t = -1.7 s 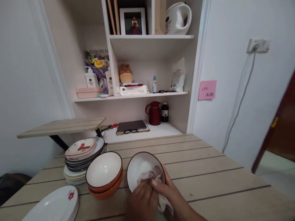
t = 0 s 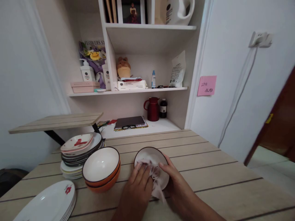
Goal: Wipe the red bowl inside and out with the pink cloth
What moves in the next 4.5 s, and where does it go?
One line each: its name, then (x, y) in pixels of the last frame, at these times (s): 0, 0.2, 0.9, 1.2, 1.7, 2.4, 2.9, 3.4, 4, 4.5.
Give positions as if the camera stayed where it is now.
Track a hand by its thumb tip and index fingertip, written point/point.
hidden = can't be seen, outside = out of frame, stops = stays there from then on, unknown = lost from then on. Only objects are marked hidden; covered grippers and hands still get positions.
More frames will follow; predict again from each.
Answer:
red bowl with white interior: (152, 169) (146, 167) (153, 171) (148, 168) (153, 169) (151, 167) (152, 171) (151, 170) (149, 171) (153, 173)
pink cloth: (153, 174) (151, 173) (154, 175) (150, 172) (155, 172) (154, 174) (150, 169) (150, 170) (145, 169) (150, 170)
left hand: (151, 184)/(152, 180) (149, 189)/(154, 179) (154, 186)/(156, 179) (150, 192)/(156, 180) (155, 189)/(156, 181) (152, 191)/(156, 181) (153, 187)/(154, 178) (149, 186)/(152, 172) (156, 191)/(161, 180) (156, 190)/(159, 182)
right hand: (159, 163)/(160, 150) (155, 171)/(156, 153) (160, 163)/(159, 150) (155, 170)/(155, 154) (161, 164)/(159, 150) (159, 165)/(157, 153) (158, 165)/(158, 151) (158, 165)/(158, 153) (156, 168)/(155, 153) (159, 162)/(156, 154)

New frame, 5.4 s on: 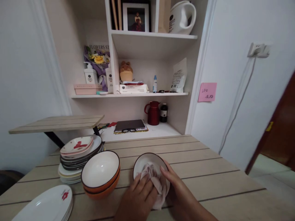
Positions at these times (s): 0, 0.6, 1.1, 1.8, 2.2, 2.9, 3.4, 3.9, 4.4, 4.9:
red bowl with white interior: (152, 177) (153, 175) (153, 179) (145, 178) (153, 176) (150, 176) (154, 178) (150, 174) (150, 176) (154, 178)
pink cloth: (154, 180) (154, 177) (154, 178) (146, 178) (154, 180) (150, 177) (154, 180) (152, 176) (150, 175) (147, 173)
left hand: (155, 200)/(158, 188) (152, 198)/(158, 184) (160, 199)/(162, 190) (153, 197)/(157, 188) (154, 199)/(158, 187) (156, 199)/(162, 186) (154, 198)/(157, 186) (153, 199)/(158, 184) (160, 197)/(164, 184) (154, 195)/(154, 190)
right hand: (161, 168)/(157, 157) (163, 169)/(161, 154) (160, 170)/(158, 158) (152, 178)/(152, 162) (161, 169)/(157, 157) (158, 174)/(156, 159) (161, 171)/(157, 157) (159, 172)/(157, 158) (158, 173)/(155, 158) (161, 170)/(158, 156)

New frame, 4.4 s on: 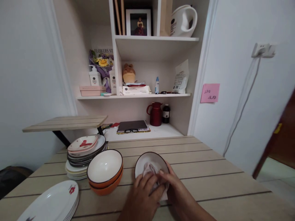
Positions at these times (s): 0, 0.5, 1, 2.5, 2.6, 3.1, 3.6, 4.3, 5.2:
pink cloth: (152, 174) (150, 172) (152, 175) (147, 169) (147, 169) (150, 174) (153, 174) (147, 170) (151, 174)
left hand: (163, 195)/(166, 183) (156, 193)/(156, 189) (161, 199)/(165, 187) (153, 197)/(159, 185) (153, 197)/(159, 185) (158, 200)/(162, 186) (160, 198)/(162, 188) (152, 193)/(156, 184) (157, 200)/(160, 190)
right hand: (160, 172)/(157, 157) (163, 169)/(160, 156) (158, 174)/(157, 158) (159, 179)/(163, 154) (159, 178)/(163, 154) (160, 173)/(158, 157) (164, 168)/(161, 153) (162, 174)/(163, 153) (164, 167)/(159, 157)

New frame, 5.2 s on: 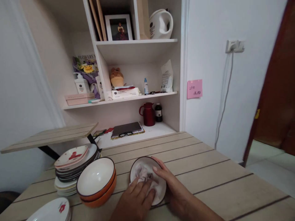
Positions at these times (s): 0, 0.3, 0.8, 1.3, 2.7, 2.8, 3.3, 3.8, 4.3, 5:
red bowl with white interior: (148, 180) (146, 181) (137, 177) (145, 183) (146, 179) (146, 179) (142, 178) (149, 179) (149, 181) (147, 181)
pink cloth: (145, 177) (141, 176) (139, 181) (144, 182) hidden hidden hidden (144, 175) (144, 179) (143, 179)
left hand: (152, 203)/(155, 192) (148, 199)/(153, 191) (145, 197)/(151, 185) (154, 201)/(157, 194) unknown
right hand: (156, 168)/(152, 158) (153, 174)/(154, 157) (149, 188)/(145, 161) (152, 176)/(148, 163) (153, 178)/(150, 156) (154, 178)/(150, 155) (152, 179)/(148, 159) (156, 171)/(151, 157) (154, 174)/(152, 169) (153, 174)/(151, 163)

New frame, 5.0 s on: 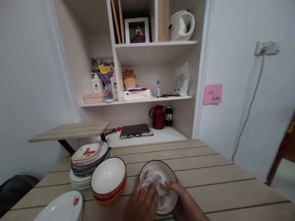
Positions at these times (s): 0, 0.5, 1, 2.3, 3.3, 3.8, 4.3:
pink cloth: (155, 185) (152, 181) (153, 180) (151, 180) (152, 182) (154, 182) (157, 182)
left hand: (155, 202)/(158, 195) (154, 200)/(157, 194) (155, 198)/(159, 188) (152, 201)/(158, 192) (156, 204)/(158, 195) unknown
right hand: (167, 182)/(162, 168) (164, 185)/(160, 168) (163, 185)/(159, 169) (163, 187)/(159, 165) (163, 190)/(161, 162) (167, 182)/(160, 165) (170, 187)/(160, 167)

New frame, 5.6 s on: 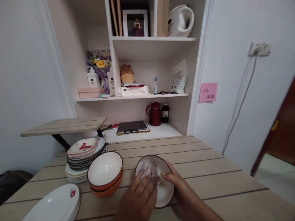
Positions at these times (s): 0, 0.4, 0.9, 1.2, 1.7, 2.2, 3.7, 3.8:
red bowl with white interior: (155, 181) (149, 178) (155, 181) (154, 181) (150, 182) (155, 186) (154, 180) (154, 180)
pink cloth: (149, 173) (147, 173) (151, 175) (151, 175) (148, 176) (152, 179) (148, 174) (149, 174)
left hand: (154, 199)/(157, 189) (152, 200)/(157, 186) (157, 203)/(161, 191) (150, 198)/(154, 186) (162, 203)/(166, 189) (158, 203)/(161, 192) (154, 197)/(156, 187) (153, 197)/(155, 187)
right hand: (161, 174)/(158, 156) (157, 184)/(158, 158) (161, 178)/(157, 160) (162, 180)/(157, 160) (158, 179)/(155, 162) (160, 176)/(156, 159) (160, 178)/(162, 154) (160, 181)/(162, 154)

